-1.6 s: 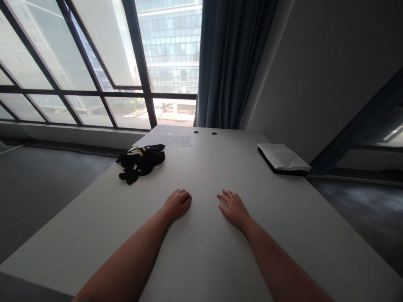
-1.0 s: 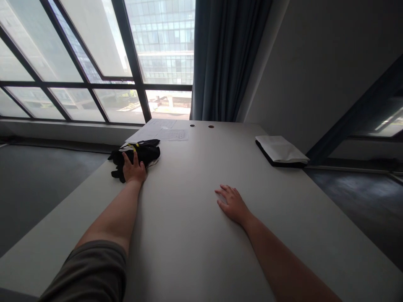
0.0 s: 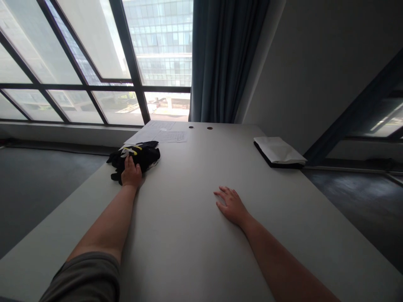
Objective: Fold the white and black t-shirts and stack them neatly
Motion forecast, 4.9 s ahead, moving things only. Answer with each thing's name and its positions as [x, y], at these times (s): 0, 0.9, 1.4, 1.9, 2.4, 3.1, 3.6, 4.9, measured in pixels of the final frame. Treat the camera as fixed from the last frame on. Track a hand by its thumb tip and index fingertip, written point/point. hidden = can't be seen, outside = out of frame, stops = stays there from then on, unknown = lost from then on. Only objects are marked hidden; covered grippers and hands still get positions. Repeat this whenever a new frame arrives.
black t-shirt with white and yellow print: [135, 154] [177, 178] [183, 180] [202, 196] [200, 195] [214, 196] [204, 213] [207, 209]
left hand: [139, 165]/[131, 157] [182, 192]/[182, 179] [188, 200]/[187, 195] [193, 216]/[191, 208] [194, 216]/[195, 203] [183, 195]/[184, 189] [194, 208]/[196, 212] [187, 196]/[186, 190]
right hand: [219, 203]/[215, 194] [218, 202]/[214, 194] [218, 200]/[214, 192] [221, 193]/[217, 185] [218, 198]/[217, 199] [245, 183]/[240, 180] [223, 195]/[221, 192] [230, 189]/[236, 182]

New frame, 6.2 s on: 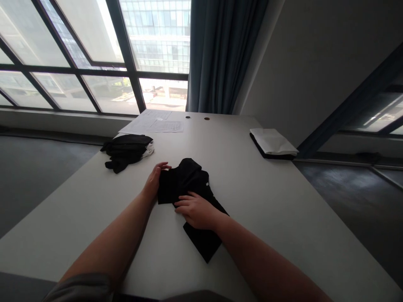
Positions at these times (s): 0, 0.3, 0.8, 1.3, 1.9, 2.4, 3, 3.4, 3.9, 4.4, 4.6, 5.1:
black t-shirt with white and yellow print: [195, 198] [197, 204] [190, 216] [195, 199] [173, 207] [171, 209] [171, 212] [165, 213] [170, 204] [177, 201] [178, 201] [180, 198]
left hand: [161, 167]/[168, 164] [177, 184]/[178, 176] [173, 180]/[174, 181] [162, 169]/[161, 175] [178, 183]/[180, 172] [176, 183]/[178, 176] [176, 182]/[178, 176] [175, 182]/[177, 176] [171, 178]/[170, 171] stops
right hand: [183, 215]/[173, 214] [203, 183]/[197, 179] [201, 181]/[202, 183] [220, 172]/[217, 174] [200, 198]/[193, 193] [200, 194]/[197, 194] [201, 194]/[194, 199] [188, 217]/[186, 209] [195, 203]/[201, 194] [216, 183]/[213, 181] [216, 185]/[215, 186] [225, 169]/[225, 170]

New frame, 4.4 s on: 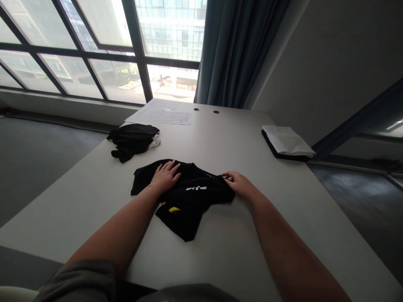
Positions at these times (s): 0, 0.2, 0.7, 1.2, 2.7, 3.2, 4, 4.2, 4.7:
black t-shirt with white and yellow print: [183, 195] [183, 195] [186, 193] [187, 192] [195, 190] [198, 186] [199, 174] stops
left hand: [179, 174]/[179, 165] [179, 173]/[180, 164] [179, 173]/[178, 164] [177, 171]/[173, 161] [184, 172]/[181, 162] [192, 165]/[189, 156] [196, 154]/[194, 147] [193, 150]/[194, 145] [189, 208]/[199, 193]
right hand: [224, 179]/[220, 177] [224, 182]/[222, 183] [236, 166]/[235, 168] [241, 166]/[237, 173] [216, 175]/[216, 165] [217, 165]/[217, 159] [217, 156]/[214, 151] [229, 157]/[220, 154] [225, 195]/[216, 190]

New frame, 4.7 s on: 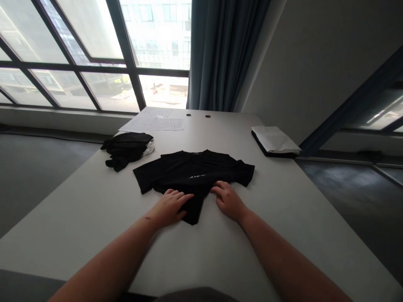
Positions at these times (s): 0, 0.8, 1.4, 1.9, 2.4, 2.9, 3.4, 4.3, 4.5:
black t-shirt with white and yellow print: [194, 179] [192, 184] [197, 186] [199, 181] [202, 166] [202, 159] [209, 162] [212, 176] [212, 181]
left hand: [185, 212]/[194, 197] [162, 176]/[166, 181] [167, 182]/[169, 176] [169, 173]/[166, 164] [176, 157]/[174, 151] [169, 151]/[165, 148] [188, 181]/[188, 167] [167, 196]/[171, 194] [191, 214]/[201, 206]
right hand: [219, 197]/[210, 192] [224, 183]/[224, 187] [237, 180]/[239, 174] [238, 175]/[245, 170] [238, 163]/[244, 159] [237, 158]/[244, 155] [242, 165]/[244, 160] [260, 202]/[254, 202] [258, 202]/[246, 199]

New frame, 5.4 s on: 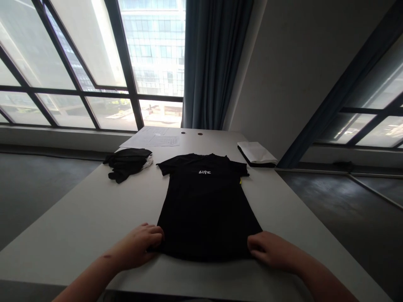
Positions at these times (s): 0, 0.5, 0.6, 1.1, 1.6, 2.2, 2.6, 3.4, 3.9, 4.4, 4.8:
left hand: [155, 253]/[155, 253] [203, 192]/[201, 186] [205, 192]/[202, 183] [198, 177]/[190, 176] [188, 163]/[184, 158] [199, 159]/[197, 155] [200, 159]/[197, 154] [167, 167]/[165, 165] [177, 159]/[175, 151] [186, 173]/[185, 168] [191, 171]/[185, 174]
right hand: [255, 253]/[255, 257] [207, 196]/[208, 187] [212, 191]/[215, 183] [220, 174]/[226, 171] [218, 163]/[222, 160] [216, 164]/[215, 159] [214, 163]/[216, 158] [219, 162]/[218, 160] stops

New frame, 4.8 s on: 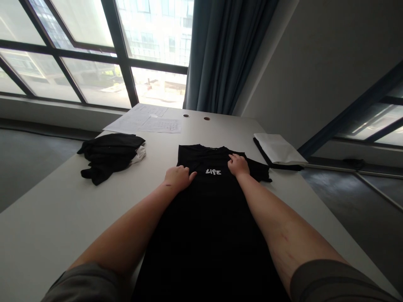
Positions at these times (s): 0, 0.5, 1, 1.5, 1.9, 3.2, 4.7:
black t-shirt with white and yellow print: [209, 216] [210, 215] [213, 216] [213, 218] [213, 219] [208, 215] [218, 243]
left hand: [195, 172]/[187, 174] [195, 176]/[192, 164] unknown
right hand: [231, 160]/[230, 155] [236, 157]/[243, 153] [258, 167]/[262, 167] [272, 168]/[280, 166] [253, 161]/[249, 159] [225, 162]/[229, 155] [253, 268]/[244, 243]

